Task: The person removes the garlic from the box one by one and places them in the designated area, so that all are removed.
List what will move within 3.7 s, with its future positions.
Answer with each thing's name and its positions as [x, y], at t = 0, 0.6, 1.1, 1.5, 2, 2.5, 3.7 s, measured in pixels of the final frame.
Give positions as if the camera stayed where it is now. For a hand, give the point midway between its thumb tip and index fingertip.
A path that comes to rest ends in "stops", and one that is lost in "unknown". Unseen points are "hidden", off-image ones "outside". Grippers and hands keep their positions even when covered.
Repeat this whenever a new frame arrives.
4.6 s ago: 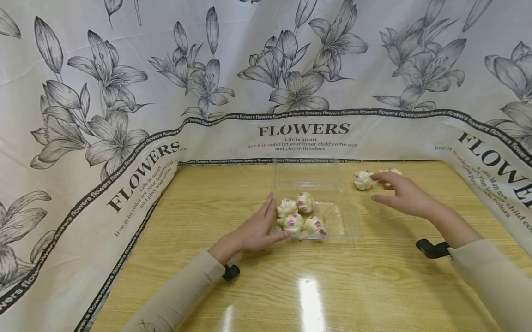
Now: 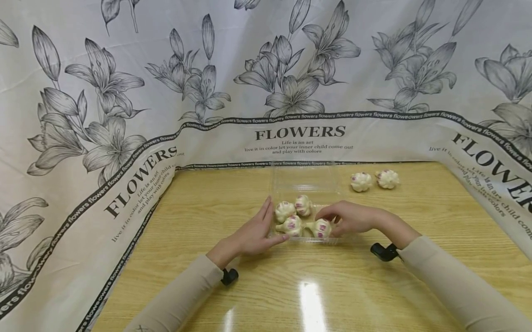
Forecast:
white garlic bulb with purple marks: [322, 228] [321, 224] [322, 224] [324, 221] [331, 212] [347, 203] [378, 190]
right hand: [335, 227] [332, 221] [332, 221] [335, 219] [343, 209] [360, 201] [389, 187]

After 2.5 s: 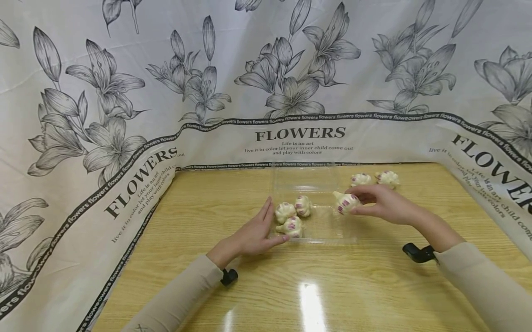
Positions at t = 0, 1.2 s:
white garlic bulb with purple marks: [347, 204] [378, 191]
right hand: [360, 202] [390, 188]

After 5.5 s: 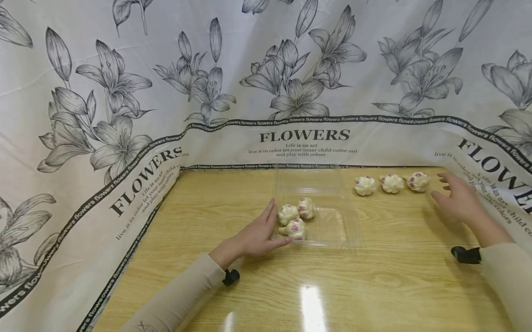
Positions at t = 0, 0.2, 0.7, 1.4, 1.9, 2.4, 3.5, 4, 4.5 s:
right hand: [444, 181] [437, 180] [408, 182] [379, 193] [362, 199] [350, 206] [322, 208] [320, 211] [322, 215]

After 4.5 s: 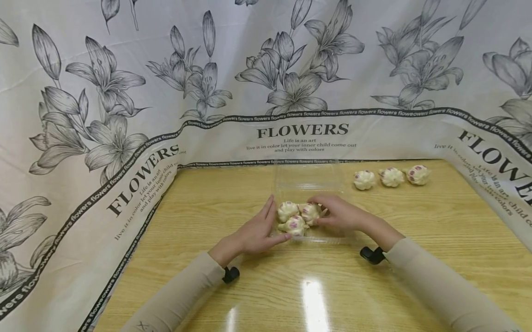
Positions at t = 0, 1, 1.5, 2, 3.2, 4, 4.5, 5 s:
white garlic bulb with purple marks: [310, 214] [316, 211] [329, 207] [346, 201] [374, 198] [376, 202] [368, 203] [355, 197]
right hand: [321, 211] [327, 211] [340, 207] [357, 201] [384, 196] [385, 199] [389, 199] [384, 198]

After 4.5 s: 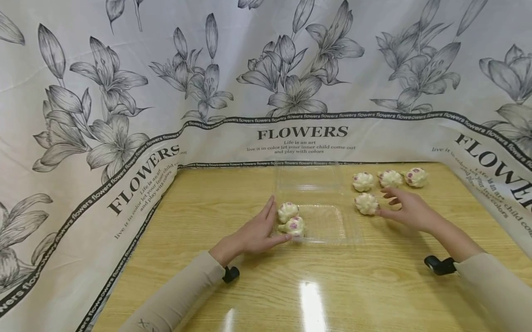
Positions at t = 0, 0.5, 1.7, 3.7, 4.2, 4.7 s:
white garlic bulb with purple marks: [367, 204] [356, 199] stops
white garlic bulb with purple marks: [295, 227] [295, 227] [295, 227] [292, 227] [302, 222] [313, 216]
right hand: [388, 200] [383, 200] [345, 205] [306, 225] unknown

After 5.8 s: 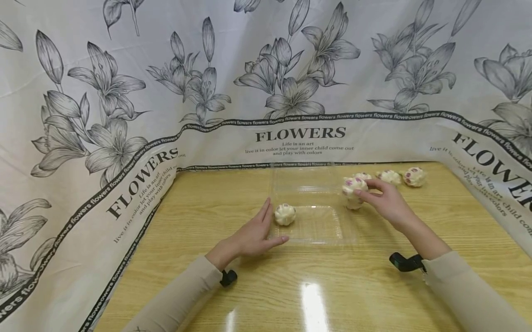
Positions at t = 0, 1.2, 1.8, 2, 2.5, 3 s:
white garlic bulb with purple marks: [355, 188] [387, 196] [399, 200] stops
right hand: [370, 185] [402, 194] [413, 195] [414, 195] [417, 193] [401, 188]

